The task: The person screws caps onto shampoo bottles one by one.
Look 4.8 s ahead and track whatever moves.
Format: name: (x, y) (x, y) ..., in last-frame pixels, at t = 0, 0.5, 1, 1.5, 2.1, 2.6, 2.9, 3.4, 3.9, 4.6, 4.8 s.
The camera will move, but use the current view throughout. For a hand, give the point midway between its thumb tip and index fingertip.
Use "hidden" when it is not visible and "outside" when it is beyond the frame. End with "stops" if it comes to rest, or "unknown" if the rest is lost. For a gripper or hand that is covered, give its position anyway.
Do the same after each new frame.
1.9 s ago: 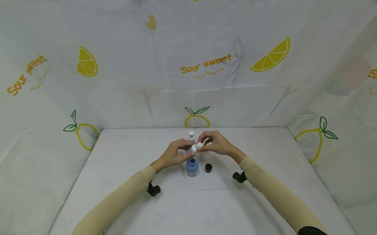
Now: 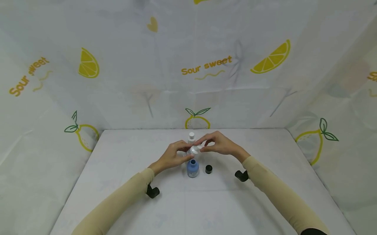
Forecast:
left hand: (198, 153) (198, 152) (199, 152) (198, 153) (199, 152) (198, 154) (198, 155) (197, 154) (189, 161) (197, 170) (198, 170)
right hand: (202, 149) (202, 149) (202, 148) (202, 148) (202, 147) (206, 146) (208, 147) (211, 148) (214, 152) (215, 156) (216, 157)

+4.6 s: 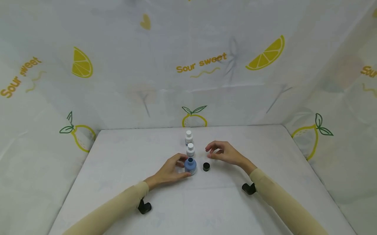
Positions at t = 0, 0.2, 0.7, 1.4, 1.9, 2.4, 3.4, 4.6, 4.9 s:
black bottle cap: (206, 166) (206, 166) (206, 166) (206, 167) (206, 166) (206, 160) (200, 156) (195, 159) (195, 159)
right hand: (212, 154) (213, 155) (213, 158) (209, 167) (210, 168) (209, 163) (201, 159) (197, 163) (198, 163)

